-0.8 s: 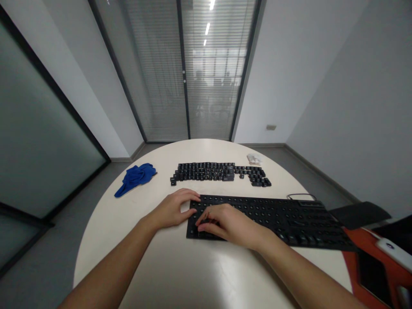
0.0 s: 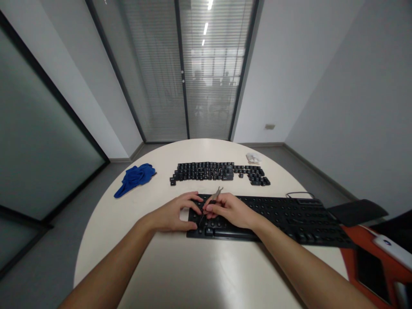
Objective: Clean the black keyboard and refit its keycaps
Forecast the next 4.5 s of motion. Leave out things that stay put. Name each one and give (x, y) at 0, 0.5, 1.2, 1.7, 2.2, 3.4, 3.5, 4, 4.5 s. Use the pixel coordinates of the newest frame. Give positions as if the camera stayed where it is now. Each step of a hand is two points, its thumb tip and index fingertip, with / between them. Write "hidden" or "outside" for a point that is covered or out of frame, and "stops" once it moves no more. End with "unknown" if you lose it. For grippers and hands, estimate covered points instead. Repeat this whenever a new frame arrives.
wire keycap puller: (211, 201) (217, 190) (220, 192) (221, 189) (220, 190) (217, 188) (214, 188) (216, 199) (217, 203)
small black keycap: (201, 221) (203, 198) (201, 197) (201, 197) (200, 197) (200, 195) (199, 193) (203, 198) (204, 203)
left hand: (195, 228)/(201, 217) (202, 212)/(206, 205) (202, 199)/(206, 196) (199, 195)/(204, 192) (200, 196)/(201, 197) (202, 195)/(201, 193) (200, 193)/(198, 192) (204, 198)/(202, 197) (206, 201)/(204, 200)
right hand: (205, 208)/(202, 212) (209, 194)/(206, 197) (208, 196)/(207, 194) (211, 191)/(210, 191) (211, 191)/(209, 192) (211, 186)/(214, 198) (212, 188)/(219, 205) (209, 203)/(207, 198) (207, 209)/(209, 205)

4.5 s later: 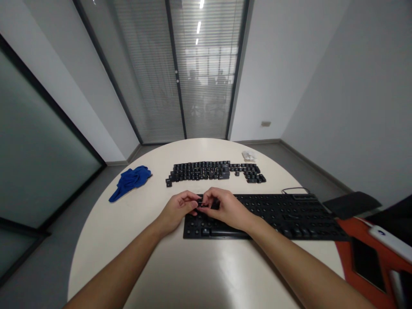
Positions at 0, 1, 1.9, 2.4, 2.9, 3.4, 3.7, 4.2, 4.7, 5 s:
wire keycap puller: (211, 203) (212, 203) (212, 201) (213, 195) (209, 198) (222, 194) (219, 199) (213, 207) (205, 216) (206, 217)
small black keycap: (198, 203) (193, 200) (189, 199) (184, 190) (178, 184) stops
left hand: (200, 202)/(199, 200) (193, 199)/(195, 199) (189, 204)/(195, 197) (183, 193)/(185, 184) (176, 187)/(179, 181) (176, 187)/(179, 181) (175, 187)/(179, 180) (187, 195)/(190, 190) (194, 211)/(202, 208) (194, 212)/(202, 209)
right hand: (202, 210)/(203, 205) (202, 208)/(198, 205) (206, 207)/(207, 201) (215, 200)/(207, 188) (215, 195)/(207, 191) (213, 187)/(213, 199) (206, 197)/(214, 201) (200, 208)/(210, 215) (197, 231)/(205, 228) (195, 234)/(202, 229)

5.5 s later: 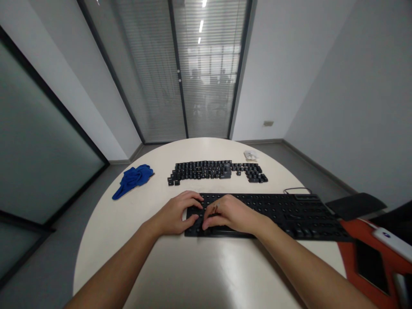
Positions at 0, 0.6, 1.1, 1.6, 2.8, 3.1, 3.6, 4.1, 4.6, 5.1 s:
wire keycap puller: (211, 213) (216, 206) (211, 206) (209, 206) (219, 190) stops
small black keycap: (207, 231) (207, 231) (207, 231) (208, 229) (201, 197) stops
left hand: (196, 216)/(204, 212) (206, 240)/(210, 219) (205, 240)/(210, 218) (208, 240)/(211, 223) (200, 198)/(201, 194) (199, 195)/(200, 199) (199, 196)/(201, 193) (199, 200)/(202, 199) (200, 199)/(203, 195) (200, 197)/(204, 190)
right hand: (201, 227)/(205, 228) (206, 219)/(207, 223) (201, 216)/(203, 218) (201, 213)/(205, 219) (207, 192)/(206, 194) stops

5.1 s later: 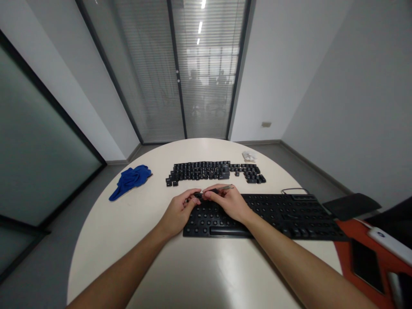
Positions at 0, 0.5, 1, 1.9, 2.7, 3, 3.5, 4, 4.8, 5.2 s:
black keyboard: (261, 215) (261, 215) (261, 215) (261, 215) (261, 215) (261, 215) (261, 215) (261, 215) (251, 217) (251, 216)
wire keycap puller: (217, 191) (214, 198) (213, 202) (216, 196) (217, 190) (216, 193) (215, 198) (217, 197) (224, 212) (222, 211)
small black keycap: (198, 196) (197, 198) (190, 189) (183, 186) (181, 184) stops
left hand: (198, 198)/(202, 191) (198, 195)/(201, 191) (189, 191)/(192, 185) (181, 189)/(184, 186) (181, 186)/(183, 182) (188, 186)/(190, 179) (199, 198)/(201, 199) (206, 205)/(209, 206) (198, 235)/(207, 214) (202, 238)/(207, 215)
right hand: (205, 194)/(201, 193) (202, 202)/(198, 199) (200, 209)/(197, 208) (205, 201)/(203, 201) (213, 191)/(208, 180) (211, 196)/(209, 194) (213, 201)/(212, 200) (221, 192)/(219, 192) (220, 209)/(224, 214) (217, 212)/(220, 216)

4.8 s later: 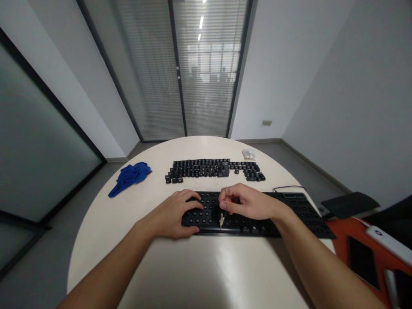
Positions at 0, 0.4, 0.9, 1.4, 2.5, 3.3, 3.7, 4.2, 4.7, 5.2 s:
wire keycap puller: (223, 209) (221, 208) (217, 211) (218, 221) (223, 225) (231, 222) (228, 216) (228, 217) (229, 223) (241, 201)
black spacebar keycap: (216, 229) (216, 229) (216, 229) (216, 229) (216, 229) (214, 229) (213, 228) (213, 228) (212, 229) (216, 211)
left hand: (197, 231)/(206, 211) (201, 234)/(206, 211) (201, 235)/(206, 212) (202, 234)/(205, 214) (207, 233)/(210, 218) (210, 238)/(211, 218) (211, 238)/(212, 218) (211, 238)/(210, 218) (210, 238)/(208, 219) (210, 227)/(211, 208)
right hand: (219, 206)/(223, 211) (216, 208)/(219, 213) (211, 210)/(216, 218) (217, 228)/(223, 235) (218, 230)/(224, 232) (221, 234)/(219, 229) (220, 232)/(219, 227) (220, 230)/(220, 227) (222, 233)/(220, 232) (225, 215)/(231, 211)

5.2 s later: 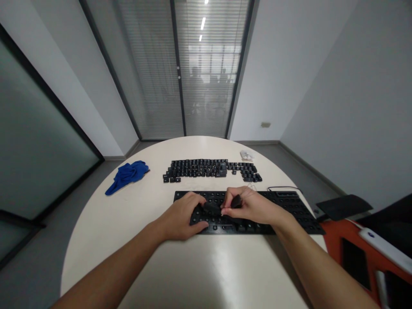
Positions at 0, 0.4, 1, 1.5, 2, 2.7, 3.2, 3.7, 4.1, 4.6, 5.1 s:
wire keycap puller: (237, 201) (230, 201) (230, 197) (225, 198) (228, 193) (236, 187) stops
black spacebar keycap: (212, 209) (208, 207) (206, 202) (204, 201) (203, 198) (200, 189) (193, 181) (199, 181) (198, 179) (196, 178) (195, 178)
left hand: (207, 226)/(208, 208) (203, 208)/(205, 204) (201, 204)/(201, 201) (202, 206)/(200, 203) (200, 203)/(201, 199) (190, 191)/(193, 186) (183, 184)/(184, 180) (188, 183)/(190, 181) (188, 182)/(190, 178) stops
right hand: (221, 214)/(227, 210) (216, 212)/(221, 208) (220, 197)/(220, 201) (215, 201)/(214, 196) (216, 192)/(215, 193) (220, 186)/(222, 189) (225, 185)/(225, 188) (225, 186)/(225, 190) stops

